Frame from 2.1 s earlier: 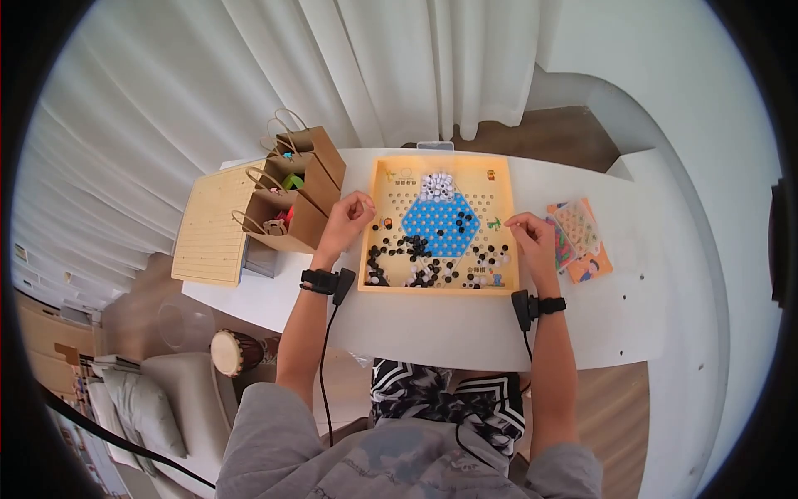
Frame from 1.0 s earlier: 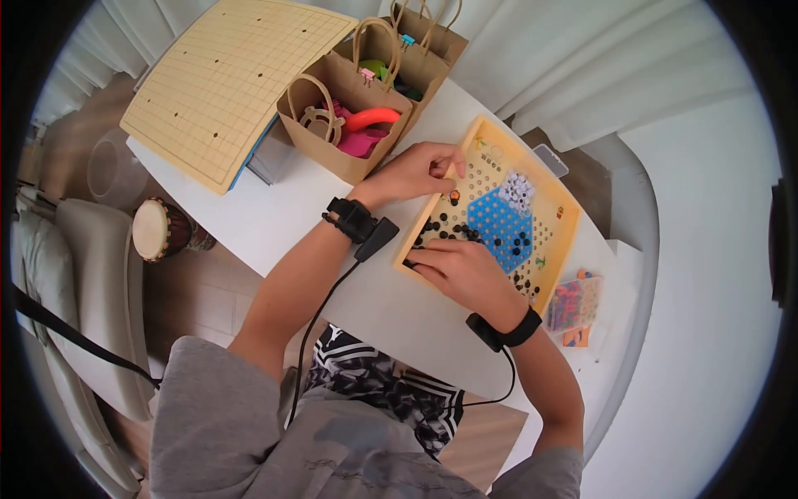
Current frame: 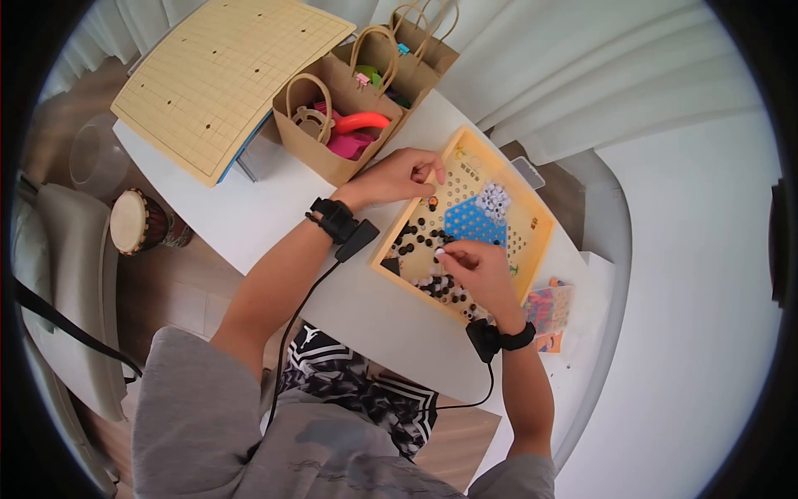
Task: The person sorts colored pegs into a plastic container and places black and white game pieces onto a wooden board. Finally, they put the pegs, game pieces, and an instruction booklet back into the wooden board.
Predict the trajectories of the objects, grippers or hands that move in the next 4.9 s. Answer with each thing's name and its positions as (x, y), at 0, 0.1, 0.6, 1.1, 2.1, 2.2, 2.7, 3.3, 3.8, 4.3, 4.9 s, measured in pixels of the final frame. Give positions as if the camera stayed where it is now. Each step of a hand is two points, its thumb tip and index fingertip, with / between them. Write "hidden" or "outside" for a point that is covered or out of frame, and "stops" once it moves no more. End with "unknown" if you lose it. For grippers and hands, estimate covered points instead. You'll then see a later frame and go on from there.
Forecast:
white game piece: (439, 252) (483, 236) hidden hidden hidden hidden hidden hidden hidden hidden hidden
white game piece: hidden hidden hidden hidden hidden hidden hidden hidden hidden (426, 273) (476, 246)
right hand: (442, 257)/(445, 254) (483, 240)/(483, 239) (494, 216)/(496, 204) (404, 257)/(398, 244) (417, 268)/(404, 256) (420, 268)/(411, 258) (411, 264)/(406, 253) (433, 253)/(433, 247) (470, 252)/(469, 241) (427, 277)/(433, 272) (477, 247)/(478, 239)

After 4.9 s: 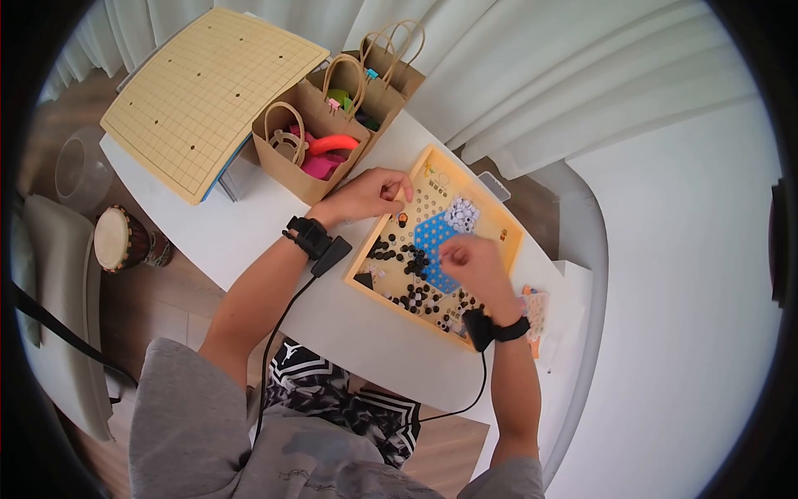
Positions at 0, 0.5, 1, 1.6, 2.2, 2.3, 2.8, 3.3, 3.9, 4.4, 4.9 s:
white game piece: hidden hidden hidden hidden (427, 284) (446, 268) hidden hidden hidden hidden hidden
right hand: (446, 259)/(447, 252) (443, 242)/(436, 232) (388, 272)/(388, 264) (442, 277)/(437, 265) (432, 292)/(430, 283) (449, 275)/(447, 266) (424, 294)/(421, 285) (410, 304)/(413, 297) (408, 296)/(406, 288) (417, 289)/(414, 279) (394, 298)/(385, 289)

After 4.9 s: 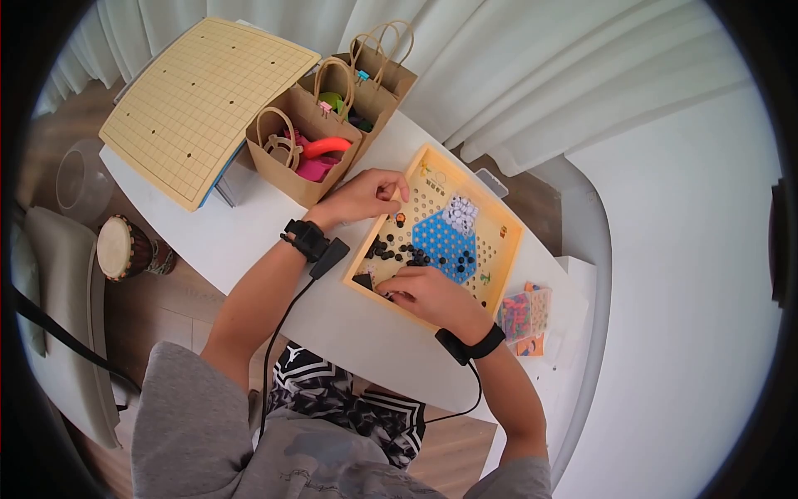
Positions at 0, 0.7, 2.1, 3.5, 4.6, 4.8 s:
white game piece: (387, 294) (405, 276) hidden hidden hidden hidden
right hand: (393, 298)/(384, 289) (413, 278)/(409, 270) (454, 291)/(454, 285) (489, 304)/(489, 293) (489, 237)/(490, 226) (483, 249)/(483, 234)

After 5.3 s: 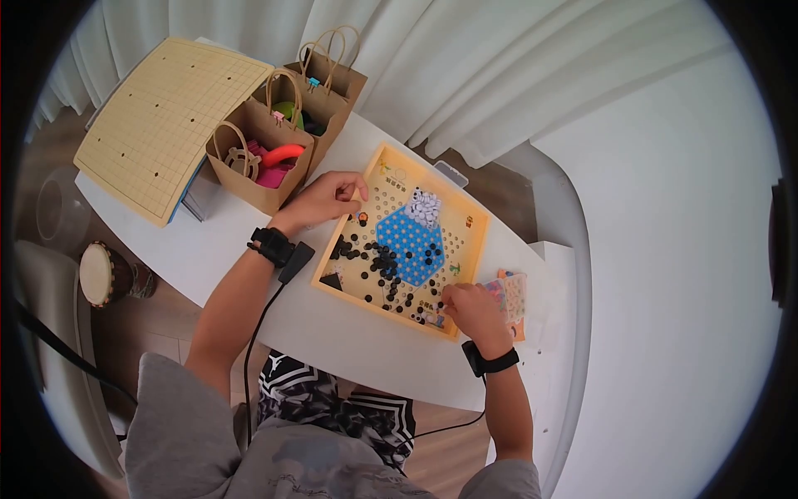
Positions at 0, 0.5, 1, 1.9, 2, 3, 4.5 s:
left hand: (359, 209)/(362, 203) (358, 209)/(362, 203) (358, 210)/(362, 204) (358, 209)/(361, 203) (357, 210)/(361, 203) (357, 210)/(364, 205) (434, 319)/(439, 316)
right hand: (448, 307)/(450, 302) (442, 309)/(443, 303) (436, 300)/(436, 295) (429, 297)/(428, 291) (432, 295)/(430, 288) (486, 304)/(485, 300) (488, 303)/(485, 303)

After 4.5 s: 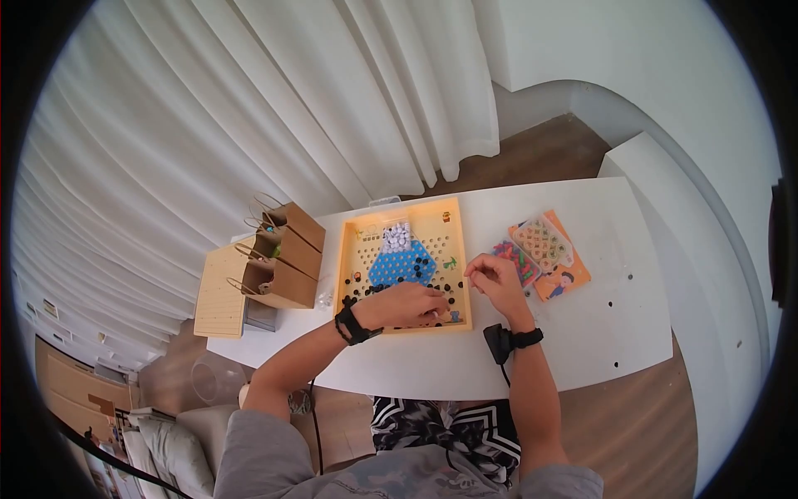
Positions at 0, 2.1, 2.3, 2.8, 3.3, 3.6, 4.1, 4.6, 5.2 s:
left hand: (432, 317)/(436, 312) (426, 318)/(427, 315) (410, 293)/(412, 287) (395, 257)/(395, 250) (417, 323)/(420, 315) (417, 319)/(419, 313) (412, 328)/(415, 329) (406, 303)/(407, 301) (393, 318)/(394, 320)

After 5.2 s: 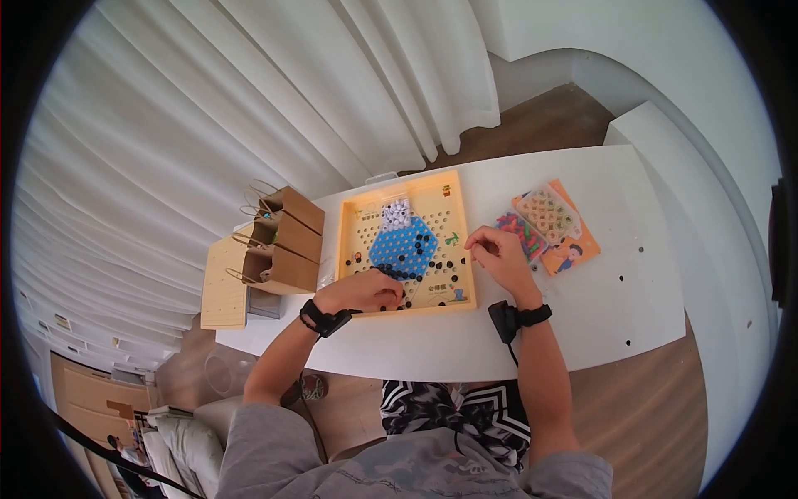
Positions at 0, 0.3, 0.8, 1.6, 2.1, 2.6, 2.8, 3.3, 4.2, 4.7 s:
left hand: (395, 298)/(396, 301) (383, 267)/(385, 268) (367, 290)/(365, 288) (363, 285)/(370, 283) (393, 292)/(402, 282) (402, 291)/(401, 282) (394, 240)/(393, 235) (357, 218)/(359, 212) (341, 238)/(338, 238) (343, 244)/(339, 240)
right hand: (474, 247)/(470, 248) (474, 247)/(470, 248) (471, 249)/(470, 250) (471, 252)/(466, 251) (472, 252)/(467, 251) (471, 252)/(467, 250) (471, 252)/(467, 251) (471, 252)/(467, 250) (478, 256)/(472, 256) (450, 267)/(440, 261)

